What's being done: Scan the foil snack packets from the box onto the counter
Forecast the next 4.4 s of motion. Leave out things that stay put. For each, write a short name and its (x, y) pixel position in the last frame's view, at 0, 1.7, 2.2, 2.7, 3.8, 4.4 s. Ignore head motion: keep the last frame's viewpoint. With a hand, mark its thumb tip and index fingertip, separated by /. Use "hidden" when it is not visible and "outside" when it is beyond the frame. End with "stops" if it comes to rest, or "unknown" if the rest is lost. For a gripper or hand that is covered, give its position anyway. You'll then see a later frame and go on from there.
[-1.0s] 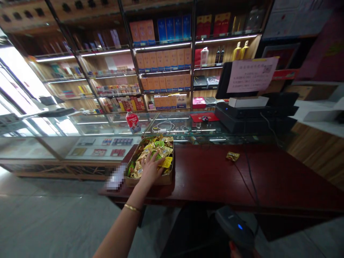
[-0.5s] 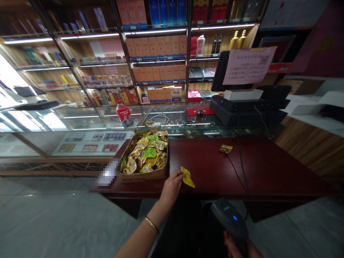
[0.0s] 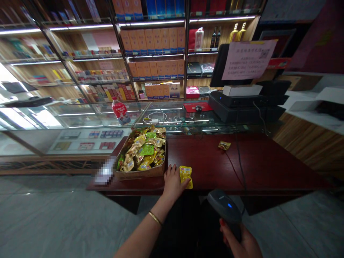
black handheld barcode scanner: (225, 209) hidden hidden hidden (212, 199) (214, 201)
yellow foil snack packet: (186, 176) (223, 154) stops
green foil snack packet: (147, 150) (147, 150) (146, 150) (179, 177) (181, 179) (181, 179)
left hand: (187, 179)/(181, 169) (195, 155)/(196, 145) (144, 157)/(148, 151) (173, 188)/(182, 179) (181, 185)/(181, 166) (180, 185)/(181, 167)

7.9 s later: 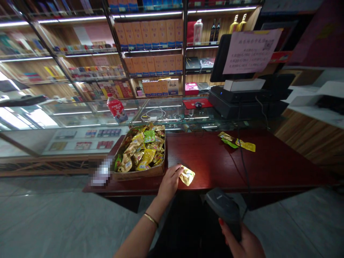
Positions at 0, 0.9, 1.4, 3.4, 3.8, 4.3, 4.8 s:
black handheld barcode scanner: (224, 208) (213, 200) (217, 203) (218, 201) (210, 194) (203, 197) (210, 208)
gold foil snack packet: (187, 176) (187, 177) (186, 177) (181, 170) (182, 168) (182, 172) (186, 184)
left hand: (177, 175)/(184, 169) (178, 175)/(185, 169) (179, 175)/(184, 169) (178, 177)/(180, 163) (178, 175)/(177, 162) (177, 179)/(180, 172) (177, 183)/(185, 180)
right hand: (222, 221)/(221, 219) (212, 211)/(210, 204) (216, 218)/(213, 208) (215, 216)/(216, 211) (207, 203)/(208, 207) (204, 207)/(203, 197) (215, 222)/(208, 210)

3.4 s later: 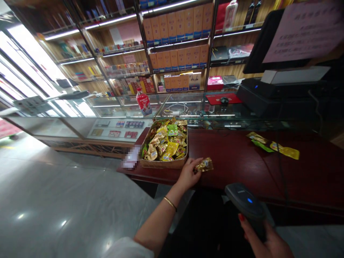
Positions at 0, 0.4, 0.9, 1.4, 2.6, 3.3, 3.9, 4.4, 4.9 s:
black handheld barcode scanner: (245, 204) (237, 194) (228, 196) (237, 209) (254, 214) hidden hidden (250, 218) (242, 207)
gold foil snack packet: (204, 166) (205, 164) (204, 167) (210, 179) (239, 159) (264, 151) stops
yellow foil snack packet: (171, 150) (171, 150) (171, 150) (171, 150) (171, 150) (171, 150) (172, 140) (201, 152) (203, 158)
left hand: (199, 172)/(203, 158) (200, 170)/(199, 156) (199, 173)/(203, 167) (200, 177)/(209, 175) (242, 160)/(233, 157) (178, 145)/(173, 142) (170, 146)/(172, 146) (206, 159)/(205, 157) (201, 162)/(209, 156)
right hand: (242, 218)/(242, 214) (235, 204)/(233, 208) (229, 207)/(228, 196) (242, 224)/(234, 211) (254, 226)/(250, 217) unknown

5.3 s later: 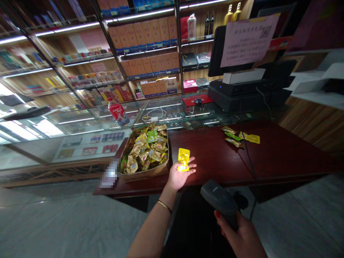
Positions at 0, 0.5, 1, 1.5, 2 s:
black handheld barcode scanner: (219, 199) (217, 199) (215, 196) (227, 199) (244, 199)
yellow foil snack packet: (184, 160) (185, 160) (184, 160) (189, 162) (231, 166)
left hand: (182, 164)/(190, 159) (182, 162)/(189, 159) (182, 160)/(189, 159) (188, 161)/(191, 159) (210, 137)/(216, 139)
right hand: (216, 213)/(215, 211) (216, 212)/(215, 210) (213, 208)/(213, 205) (224, 212)/(222, 212) (241, 208)/(238, 209)

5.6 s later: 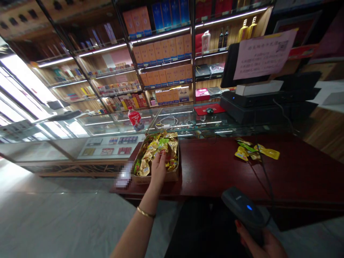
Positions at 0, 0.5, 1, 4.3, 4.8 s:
black handheld barcode scanner: hidden (239, 210) (229, 209) hidden hidden
gold foil snack packet: (163, 151) (191, 170) (191, 172) (248, 155) (248, 155)
yellow foil snack packet: hidden (165, 160) (165, 160) (157, 157) (188, 165)
left hand: (167, 154)/(170, 152) (192, 168)/(190, 161) (191, 164)/(195, 163) (157, 155)/(160, 153) (179, 166)/(178, 164)

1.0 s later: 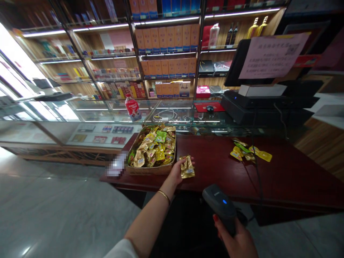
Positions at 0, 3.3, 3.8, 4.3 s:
gold foil snack packet: (187, 167) (245, 154) stops
yellow foil snack packet: (160, 153) (153, 149) (185, 160) (198, 174)
left hand: (187, 159)/(190, 158) (153, 147)/(156, 145) (175, 161)/(174, 158) (186, 175)/(191, 176)

